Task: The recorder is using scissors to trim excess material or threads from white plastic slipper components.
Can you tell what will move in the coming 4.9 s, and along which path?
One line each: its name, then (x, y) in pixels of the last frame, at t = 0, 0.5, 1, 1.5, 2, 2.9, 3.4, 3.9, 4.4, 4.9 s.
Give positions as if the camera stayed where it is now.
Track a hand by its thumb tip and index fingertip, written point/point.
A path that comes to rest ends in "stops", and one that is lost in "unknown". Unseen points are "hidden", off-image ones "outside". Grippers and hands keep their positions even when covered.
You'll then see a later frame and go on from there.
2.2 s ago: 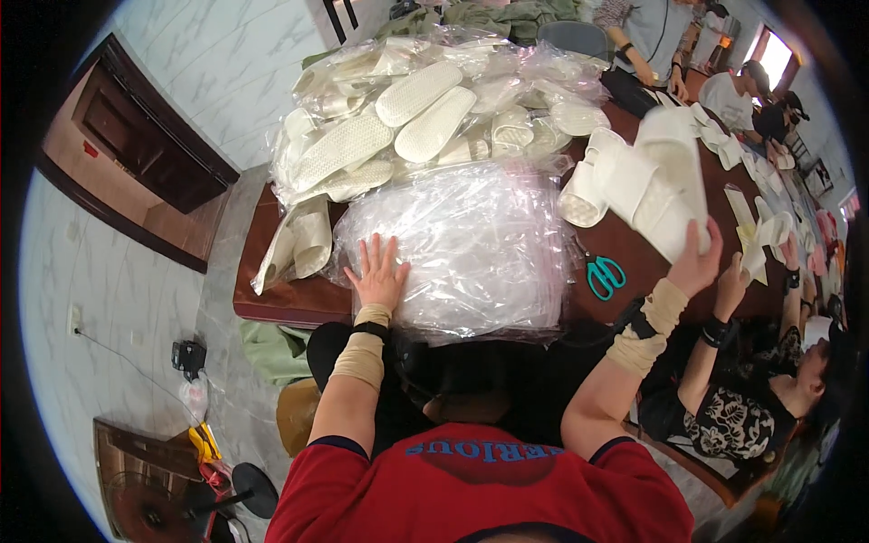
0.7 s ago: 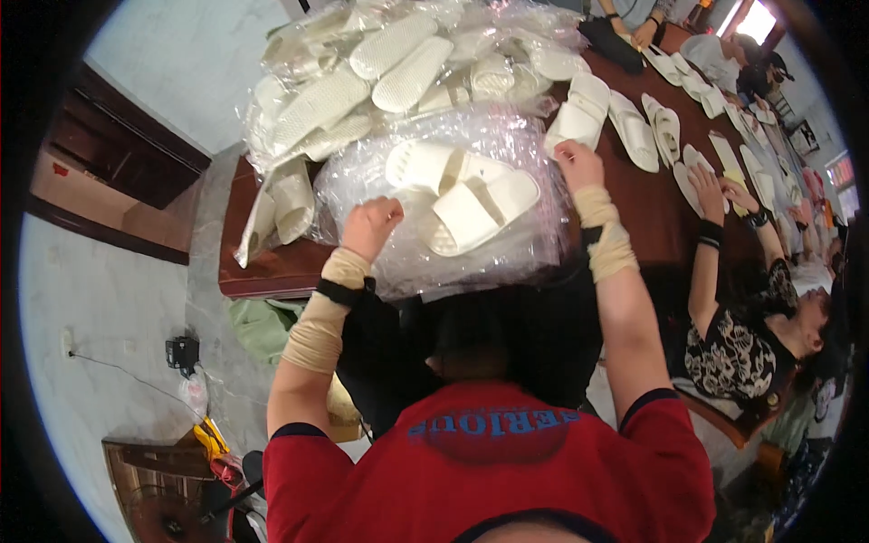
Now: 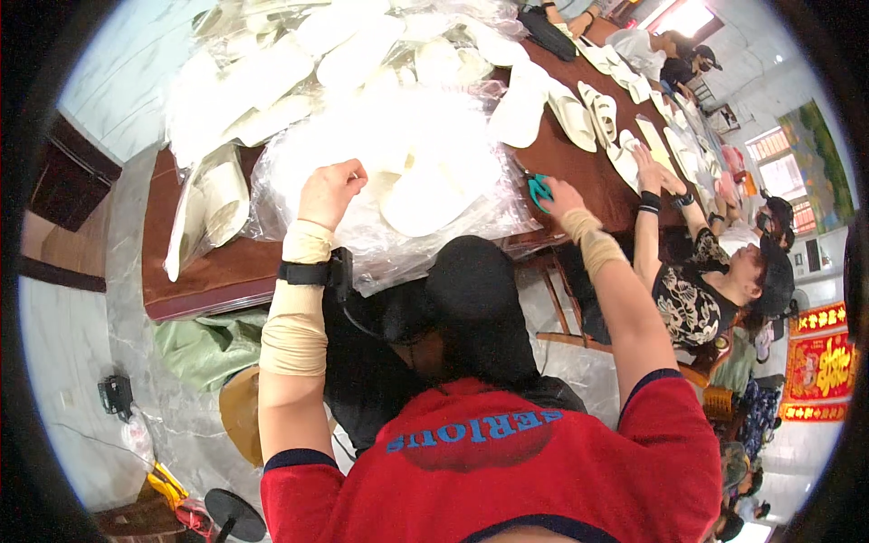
teal-handled scissors: (535, 185) (544, 186) (448, 198) (479, 170) (547, 189) stops
white slipper: (401, 147) (401, 147) (401, 147) (401, 147) (401, 147) (390, 150) (392, 143) (424, 99) (537, 71) (537, 71)
white slipper: (432, 194) (432, 194) (432, 194) (432, 194) (432, 194) (445, 195) (472, 171) (470, 152) (571, 95) (571, 95)
left hand: (362, 181)/(361, 177) (376, 164)/(372, 161) (372, 161)/(368, 159) (350, 167)/(351, 167) (208, 418)/(209, 415) (366, 171)/(358, 140) (361, 172)/(353, 143) (343, 174)/(336, 147) (346, 168)/(345, 148) (190, 226)/(174, 218)
right hand: (543, 197)/(547, 181) (544, 185)/(545, 176) (457, 200)/(449, 172) (485, 179)/(482, 157) (546, 179)/(543, 164) (463, 173)/(461, 168) (492, 188)/(476, 177) (475, 158)/(468, 140) (497, 146)/(480, 112) (461, 209)/(438, 176)

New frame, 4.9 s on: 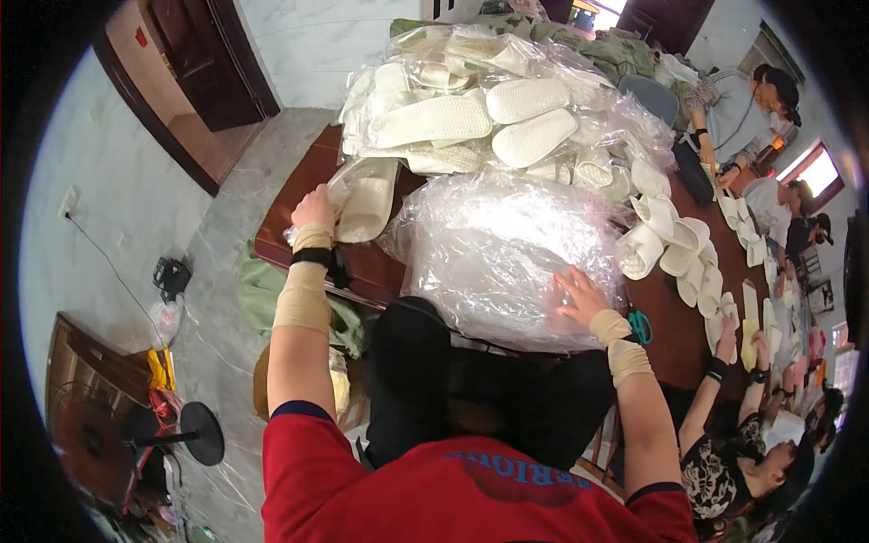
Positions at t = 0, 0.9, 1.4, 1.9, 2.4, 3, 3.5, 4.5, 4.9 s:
white slipper: (367, 200) (524, 240) (542, 240) (542, 240) (542, 240) (542, 234) (542, 241) (539, 227) (634, 254)
white slipper: (334, 194) (541, 295) (549, 292) (549, 292) (549, 292) (547, 287) (545, 293) (539, 284) (633, 311)
clear plastic bag: (352, 198) (522, 267) (537, 266) (536, 268) (541, 268) (531, 263) (526, 266) (508, 256) (515, 258)
left hand: (333, 204)/(322, 189) (491, 221)/(491, 169) (487, 289)/(496, 228) (491, 289)/(501, 227) unknown
right hand: (562, 312)/(556, 275) (566, 306)/(569, 282) (613, 299)/(613, 287) (613, 267)/(607, 268) (605, 275)/(608, 271) (588, 276)/(595, 255) (582, 287)/(590, 251) (583, 278)/(592, 248) (667, 302)/(682, 270)

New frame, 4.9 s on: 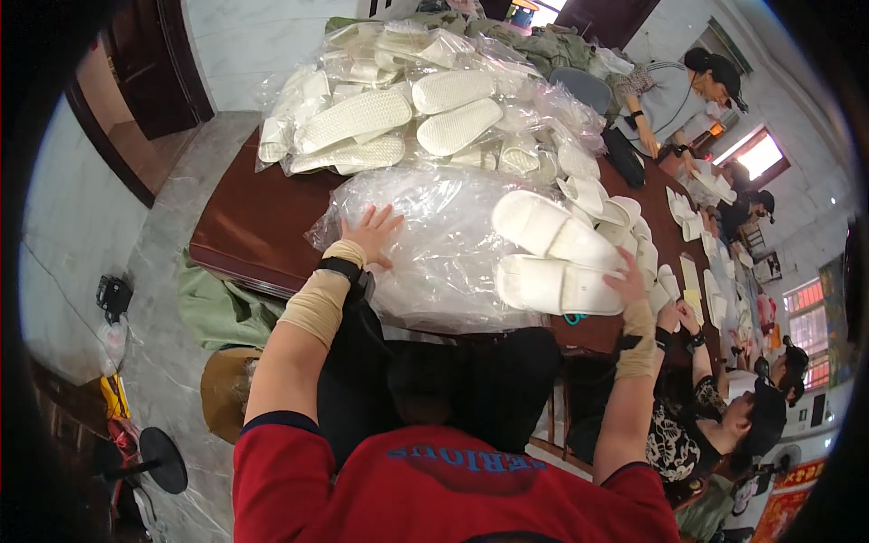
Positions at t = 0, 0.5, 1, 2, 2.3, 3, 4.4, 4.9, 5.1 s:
teal-handled scissors: (574, 318) (574, 318) (574, 318) (578, 288) (591, 247) (458, 266) (557, 297) stops
white slipper: (554, 231) (529, 150) (463, 221) (462, 222) (462, 222) (462, 222) (462, 222) (462, 222) (453, 225)
white slipper: (559, 286) (518, 234) (465, 274) (465, 275) (465, 275) (465, 275) (465, 275) (438, 270) (440, 274)
left hand: (380, 274)/(394, 220) (382, 273)/(394, 218) (384, 266)/(390, 220) (412, 252)/(408, 246) (407, 228)/(402, 226) (406, 211)/(401, 211) (223, 379)/(224, 381) (299, 249)/(295, 229) (411, 223)/(406, 205)
right hand: (596, 276)/(607, 245) (593, 245)/(611, 212) (509, 263)/(519, 241) (578, 288)/(581, 287) (552, 254)/(559, 232) (460, 287)/(456, 252) (558, 272)/(563, 266) (464, 260)/(460, 253) (473, 266)/(465, 264)

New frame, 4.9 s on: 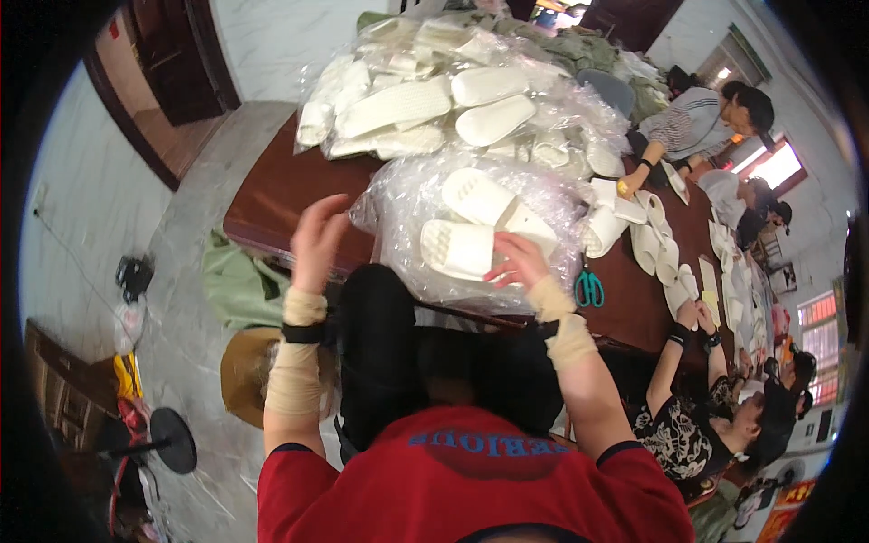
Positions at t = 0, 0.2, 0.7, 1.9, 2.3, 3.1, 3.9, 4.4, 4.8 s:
white slipper: (498, 210) (493, 210) (489, 208) (489, 194) (523, 205) (607, 182) stops
white slipper: (475, 254) (477, 257) (555, 265) (514, 260) (537, 271) (591, 187) stops
white slipper: (395, 106) (395, 106) (395, 106) (395, 106) (395, 106) (393, 103) (402, 100) (514, 53) (536, 255)
white slipper: (394, 141) (394, 141) (394, 141) (394, 141) (394, 141) (399, 140) (405, 137) (533, 133) (504, 222)
clear plastic bag: (394, 122) (394, 122) (394, 122) (394, 122) (394, 122) (393, 119) (396, 108) (517, 78) (497, 236)
left hand: (344, 223)/(340, 204) (453, 205)/(449, 189) (268, 128)/(293, 81) (455, 155)/(449, 144) (483, 220)/(491, 218) (378, 141)/(376, 136) (366, 106)/(362, 102) (429, 34)/(435, 31) (409, 158)/(416, 168)
right hand: (504, 243)/(498, 238) (513, 249)/(504, 247) (565, 264)/(567, 256) (535, 260)/(544, 244) (563, 263)/(577, 249) (522, 288)/(516, 249) (507, 290)/(503, 250) unknown

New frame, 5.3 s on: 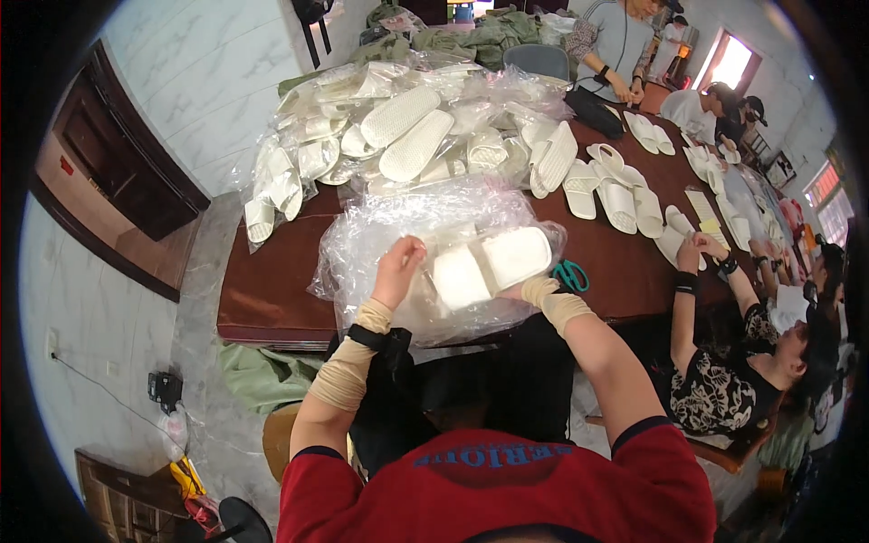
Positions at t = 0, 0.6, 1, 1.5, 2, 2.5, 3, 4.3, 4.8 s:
white slipper: (489, 266) (456, 262) (435, 274) (435, 274) (435, 274) (435, 274) (435, 274) (464, 261) (518, 146)
white slipper: (455, 242) (448, 226) (435, 234) (435, 234) (435, 234) (435, 234) (435, 234) (453, 227) (524, 166)
clear plastic bag: (464, 265) (447, 255) (441, 258) (443, 257) (436, 259) stops
left hand: (424, 255)/(420, 247) (371, 248)/(365, 227) (384, 262)/(379, 247) (379, 224)/(379, 222) (359, 224)/(362, 224) (352, 224)/(354, 223) (355, 234)/(354, 226) (374, 263)/(368, 235) (378, 257)/(369, 229)
right hand: (489, 285)/(493, 263) (497, 292)/(496, 257) (505, 284)/(507, 251) (515, 285)/(516, 255) (532, 222)/(529, 211) (547, 235)/(541, 230) (521, 246)/(513, 242) (524, 251)/(529, 231) (593, 208)/(610, 199)

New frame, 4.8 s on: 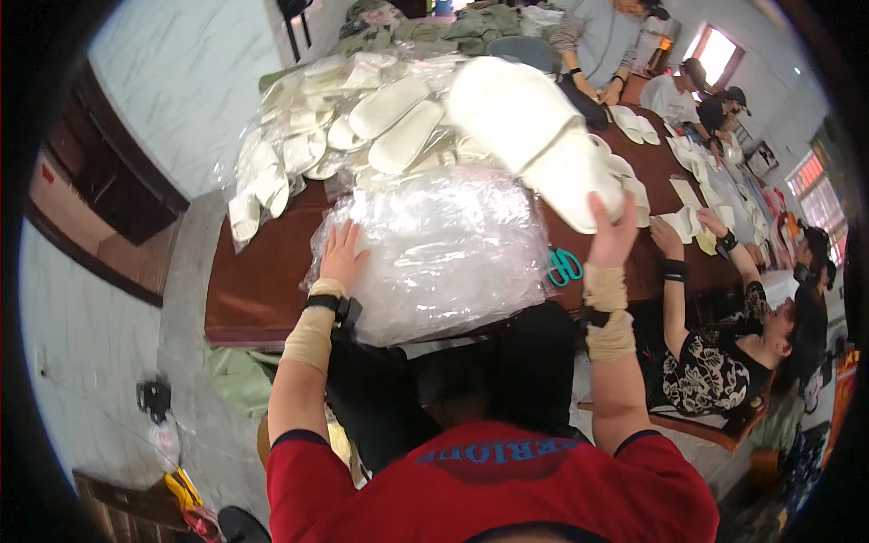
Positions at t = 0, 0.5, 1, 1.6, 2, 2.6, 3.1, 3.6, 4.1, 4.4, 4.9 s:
teal-handled scissors: (561, 265) (561, 265) (561, 265) (561, 265) (561, 265) (548, 258) (556, 265) (546, 243) (509, 236) (497, 253) (507, 207)
white slipper: (532, 136) (467, 237) (465, 241) (467, 263) (465, 285) (456, 298) (453, 295) (445, 280) (453, 285) (439, 283) (445, 295)
white slipper: (523, 156) (451, 209) (454, 213) (476, 221) (457, 206) (464, 226) (464, 226) (465, 237) (466, 239) (447, 231) (465, 211)
left hand: (366, 253)/(355, 225) (353, 255)/(345, 225) (425, 239)/(416, 208) (421, 226)/(411, 213) (422, 242)/(420, 235) (469, 278)/(464, 265) (459, 245)/(459, 247) (445, 224)/(451, 225) (425, 218)/(432, 217) (389, 208)/(397, 205) (388, 249)/(395, 246)
right hand: (587, 197)/(602, 188) (510, 231)/(520, 216) (493, 234)/(501, 214) (505, 231)/(498, 209) (521, 220)/(504, 206) (547, 262)/(553, 244) (557, 268)/(564, 252) (544, 250)/(550, 225) (509, 249)/(513, 228) (499, 261)/(506, 230) (505, 215)/(510, 196)

